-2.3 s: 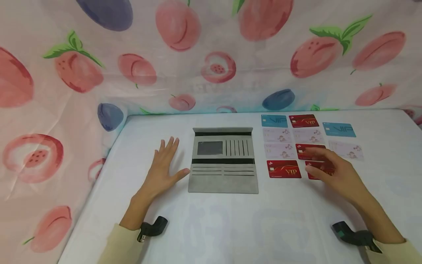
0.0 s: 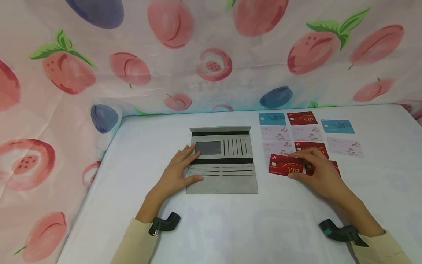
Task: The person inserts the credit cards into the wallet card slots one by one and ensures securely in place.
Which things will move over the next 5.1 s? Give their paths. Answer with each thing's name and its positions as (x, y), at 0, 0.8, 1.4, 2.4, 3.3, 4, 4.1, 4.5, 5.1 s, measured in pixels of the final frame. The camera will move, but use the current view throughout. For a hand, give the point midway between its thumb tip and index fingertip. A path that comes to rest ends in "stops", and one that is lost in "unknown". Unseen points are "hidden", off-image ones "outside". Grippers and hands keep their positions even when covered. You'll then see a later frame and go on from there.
red VIP card: (286, 166) (281, 154) (259, 146) (239, 146) (233, 146) (229, 146) (228, 146) (226, 146) (220, 146)
right hand: (290, 166) (291, 149) (271, 139) (251, 139) (245, 140) (240, 140) (240, 140) (237, 141) (233, 143)

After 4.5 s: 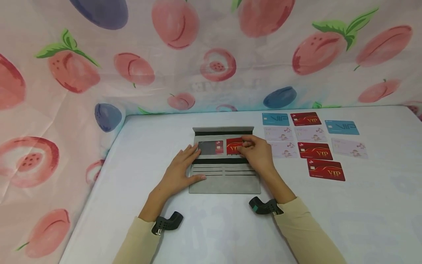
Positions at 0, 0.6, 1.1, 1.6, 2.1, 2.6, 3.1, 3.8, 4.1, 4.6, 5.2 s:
red VIP card: (229, 147) (224, 147) (222, 147) (221, 147) stops
right hand: (241, 141) (236, 143) (233, 143) (231, 145) stops

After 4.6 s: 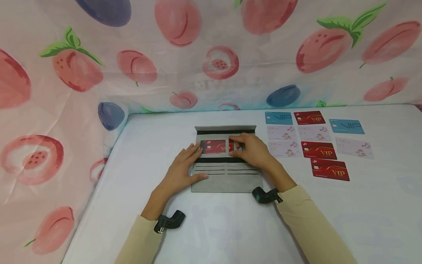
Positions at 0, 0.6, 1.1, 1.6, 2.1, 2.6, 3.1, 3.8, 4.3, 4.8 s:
pale pink floral card: (285, 149) (285, 149) (285, 149) (285, 149) (285, 149) (286, 149) (286, 149) (287, 146) (289, 145) (288, 141)
right hand: (230, 145) (231, 144) (262, 139) (293, 141) (297, 144) (293, 149) (292, 149) (292, 147) (294, 145) (296, 137)

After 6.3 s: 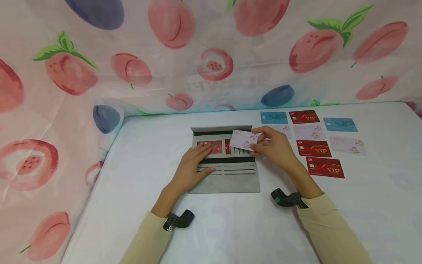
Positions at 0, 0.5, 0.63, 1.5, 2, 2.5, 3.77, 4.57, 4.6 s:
pale pink floral card: (245, 141) (246, 143) (245, 144) (243, 146) (241, 146) (239, 146) (234, 145) stops
right hand: (252, 138) (252, 141) (252, 142) (250, 144) (249, 141) (249, 142) (244, 141) stops

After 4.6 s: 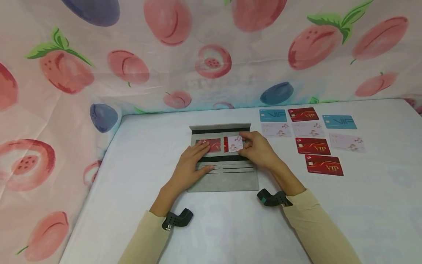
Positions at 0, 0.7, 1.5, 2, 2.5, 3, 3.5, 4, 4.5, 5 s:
right hand: (241, 142) (238, 142) (235, 142) (233, 141) stops

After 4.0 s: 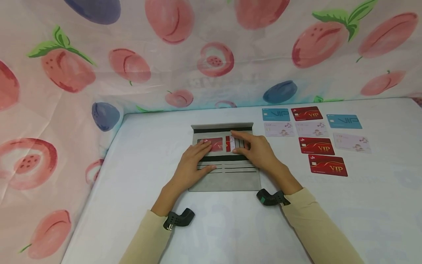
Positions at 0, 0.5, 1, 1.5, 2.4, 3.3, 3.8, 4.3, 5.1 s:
right hand: (233, 142) (233, 141) (233, 141) (233, 141) (232, 141) (258, 134) (307, 143) (325, 152) (332, 165)

